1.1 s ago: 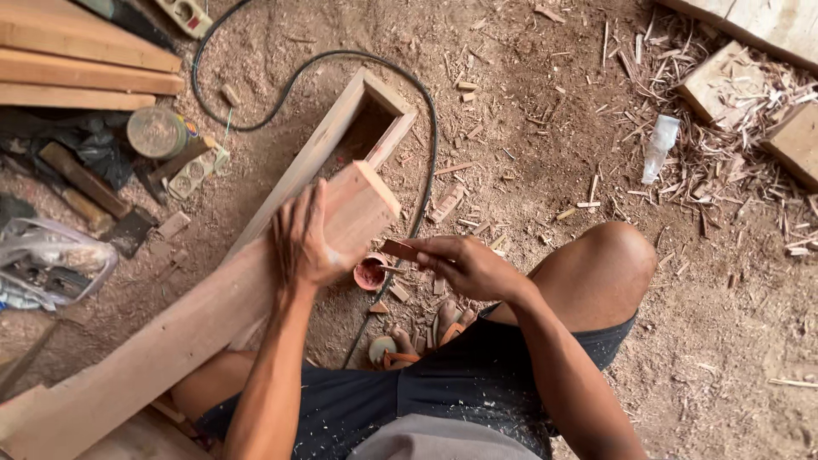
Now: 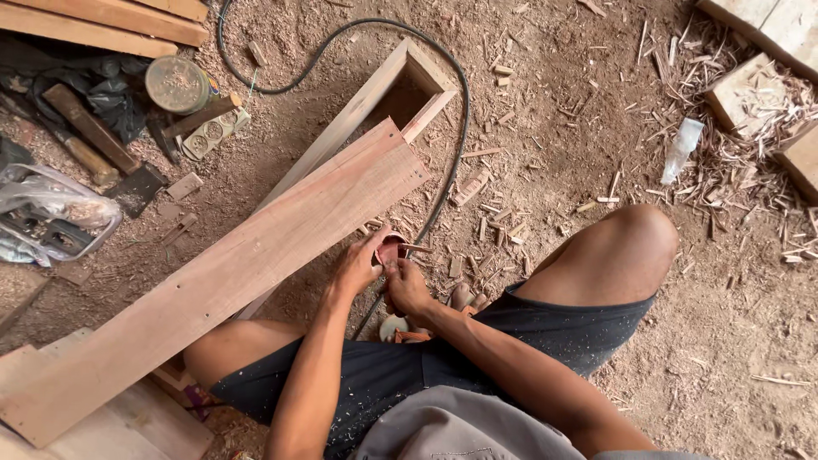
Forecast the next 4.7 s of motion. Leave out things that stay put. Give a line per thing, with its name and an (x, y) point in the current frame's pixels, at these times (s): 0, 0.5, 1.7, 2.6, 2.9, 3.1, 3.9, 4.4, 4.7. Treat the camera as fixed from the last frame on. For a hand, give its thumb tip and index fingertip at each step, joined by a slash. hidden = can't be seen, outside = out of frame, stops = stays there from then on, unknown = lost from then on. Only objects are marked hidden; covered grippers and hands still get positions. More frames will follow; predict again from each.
long wooden box: (217, 284) (217, 284) (250, 232) (290, 211) (290, 206) (291, 207) (281, 220) (280, 229) (261, 241)
putty knife: (395, 272) (401, 273) (492, 163) (502, 118) (513, 136) (508, 127) (484, 106) (541, 102) (545, 98)
left hand: (383, 265)/(389, 220) (389, 260)/(383, 227) (404, 179)/(371, 104) (413, 170)/(386, 98) (421, 167)/(384, 95) (426, 165)/(384, 99) (414, 174)/(385, 101) (406, 192)/(380, 132) (321, 258)/(281, 205)
right hand: (389, 265)/(383, 268) (400, 274)/(394, 275) (495, 175)/(478, 156) (501, 116)/(479, 120) (508, 143)/(485, 136) (497, 140)/(479, 128) (494, 119)/(460, 112) (540, 102)/(523, 95) (543, 96)/(528, 98)

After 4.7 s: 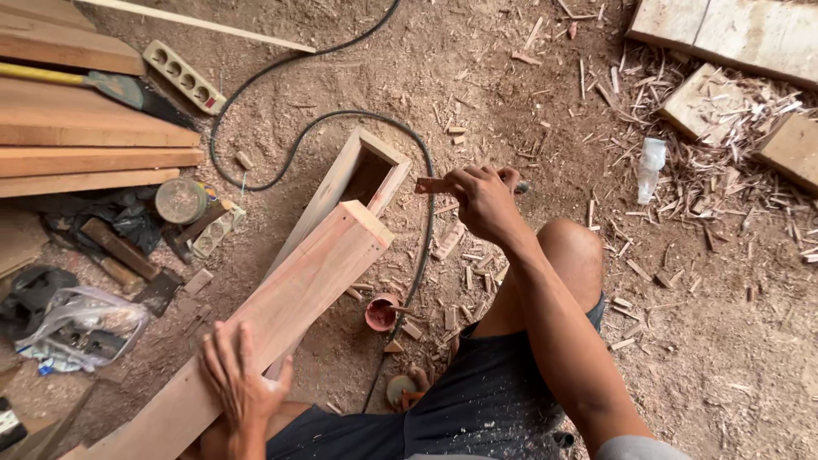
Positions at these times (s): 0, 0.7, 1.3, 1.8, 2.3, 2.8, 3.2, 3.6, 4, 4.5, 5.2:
long wooden box: (235, 350) (250, 370) (250, 369) (253, 391) (249, 402) (247, 403) (245, 404) (242, 404) (238, 407) (237, 402) (243, 412)
putty knife: (458, 187) (457, 194) (425, 289) (395, 277) (402, 284) (396, 283) (393, 298) (398, 295) (400, 290) (398, 309) (412, 297)
left hand: (288, 358)/(241, 321) (237, 407)/(221, 347) (216, 411)/(210, 340) (223, 429)/(219, 355) (222, 444)/(219, 371) (218, 447)/(213, 374) (217, 448)/(211, 375) (213, 449)/(205, 376) (208, 451)/(200, 377) (207, 445)/(198, 376) (211, 452)/(200, 383)
right hand: (454, 186)/(443, 188) (462, 203)/(456, 200) (425, 306)/(393, 283) (384, 322)/(388, 309) (400, 320)/(390, 322) (385, 320)/(381, 316) (386, 332)/(377, 331) (388, 334)/(388, 336) (390, 329)/(388, 324) (387, 340)/(392, 327) (406, 319)/(399, 323)

